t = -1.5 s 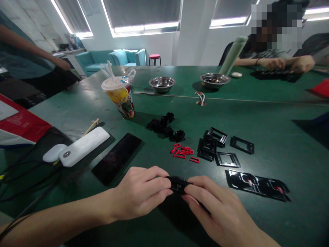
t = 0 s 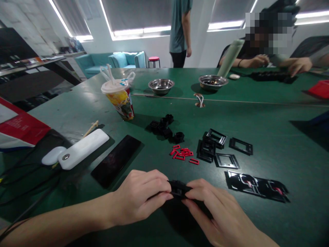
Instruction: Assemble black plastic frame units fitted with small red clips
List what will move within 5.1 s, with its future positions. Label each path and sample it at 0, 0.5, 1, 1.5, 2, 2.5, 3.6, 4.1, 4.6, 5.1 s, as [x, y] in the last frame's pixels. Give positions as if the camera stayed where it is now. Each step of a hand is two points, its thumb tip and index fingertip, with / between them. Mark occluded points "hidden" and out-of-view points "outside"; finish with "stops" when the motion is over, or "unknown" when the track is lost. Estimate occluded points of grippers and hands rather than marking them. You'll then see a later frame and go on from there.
right hand: [191, 197]/[186, 201] [190, 197]/[185, 201] [190, 195]/[185, 198] [189, 197]/[185, 199] [189, 198]/[184, 201] [187, 202]/[183, 205] stops

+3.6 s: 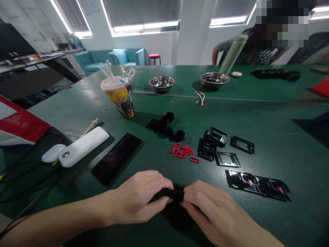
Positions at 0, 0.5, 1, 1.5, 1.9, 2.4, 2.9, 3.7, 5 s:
black plastic frame with round socket: [176, 192] [176, 191] [176, 191] [176, 190] [176, 190] [177, 191] [178, 191] [178, 195] [179, 198]
left hand: [167, 196]/[174, 192] [168, 196]/[173, 192] [169, 195]/[173, 192] [169, 196]/[173, 192] [169, 196]/[173, 191] [170, 198]/[171, 197] [169, 197]/[167, 199] [167, 203]/[167, 202] [167, 204]/[171, 204]
right hand: [188, 199]/[183, 206] [187, 200]/[183, 206] [188, 200]/[184, 207] [188, 200]/[184, 206] [189, 198]/[181, 197] [192, 198]/[186, 201] [193, 202]/[192, 211] [184, 209]/[191, 210] [187, 208]/[191, 211]

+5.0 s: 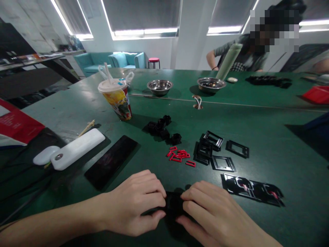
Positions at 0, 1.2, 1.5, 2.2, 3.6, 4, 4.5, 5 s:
left hand: [161, 209]/[165, 209] [165, 208]/[165, 207] [164, 204]/[165, 206] [163, 207]/[165, 207] [169, 221]/[171, 198] [166, 215]/[172, 198] stops
right hand: [182, 213]/[185, 216] [182, 212]/[189, 221] [183, 210]/[189, 220] [184, 209]/[187, 219] [200, 175]/[193, 172] [203, 173]/[193, 167] [203, 173]/[194, 168] [201, 172]/[196, 173]

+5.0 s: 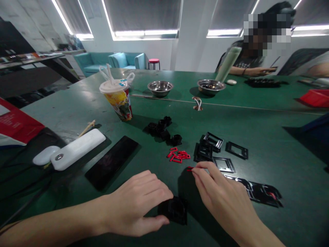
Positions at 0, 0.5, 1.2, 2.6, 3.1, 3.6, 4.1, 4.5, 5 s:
black plastic frame with round socket: [174, 210] [173, 210] [177, 211] [174, 211] [171, 209] [173, 216] [172, 233] [172, 233] [175, 211]
small red clip: [191, 169] [191, 169] [191, 171] [189, 174] [192, 174] [189, 195] [187, 205] [190, 208] [192, 207]
left hand: [167, 218]/[173, 201] [169, 224]/[173, 202] outside/[185, 192] [183, 221]/[175, 200] [184, 230]/[176, 198] [186, 231]/[177, 205] [181, 209]/[179, 210] [182, 209]/[181, 212] [182, 215]/[180, 204]
right hand: [202, 174]/[196, 174] [200, 174]/[196, 171] [197, 174]/[193, 174] [197, 178]/[189, 175] [198, 180]/[194, 175] [199, 200]/[192, 201] [196, 208]/[189, 209] [192, 211]/[192, 207] [194, 209]/[192, 204]

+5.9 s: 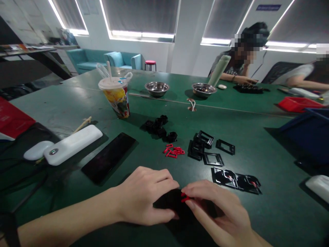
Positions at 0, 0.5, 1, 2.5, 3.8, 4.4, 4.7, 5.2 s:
small red clip: [185, 197] [178, 201] [177, 198] [176, 198] hidden hidden hidden hidden
left hand: [175, 213]/[177, 193] [175, 206]/[177, 194] [174, 205]/[177, 195] [178, 206]/[175, 198] [175, 204]/[174, 199] [175, 205]/[175, 198] [175, 205]/[175, 199] [178, 211]/[177, 197]
right hand: [191, 200]/[185, 196] [185, 207]/[179, 207] [183, 209]/[177, 208] [183, 203]/[178, 206] [186, 209]/[178, 211] [186, 207]/[176, 210] [186, 207]/[175, 210] [186, 208]/[177, 212]

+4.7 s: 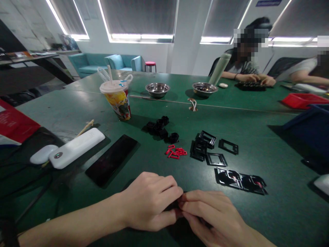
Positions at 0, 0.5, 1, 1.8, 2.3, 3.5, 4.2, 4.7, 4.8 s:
black plastic frame with round socket: [174, 205] [174, 208] [174, 206] [174, 204] [174, 203] [176, 201] stops
left hand: [179, 207]/[178, 201] [182, 214]/[181, 199] [178, 210]/[179, 199] [177, 211]/[175, 199] [175, 209]/[176, 198] [176, 205]/[177, 196] [176, 211]/[173, 191] [174, 204]/[174, 192] [176, 206]/[175, 193]
right hand: [189, 209]/[179, 212] [190, 210]/[181, 214] [189, 209]/[181, 213] [190, 209]/[183, 213] [190, 209]/[182, 214] [186, 208]/[180, 196] [187, 203]/[179, 193] [182, 207]/[180, 192] [184, 207]/[180, 195]

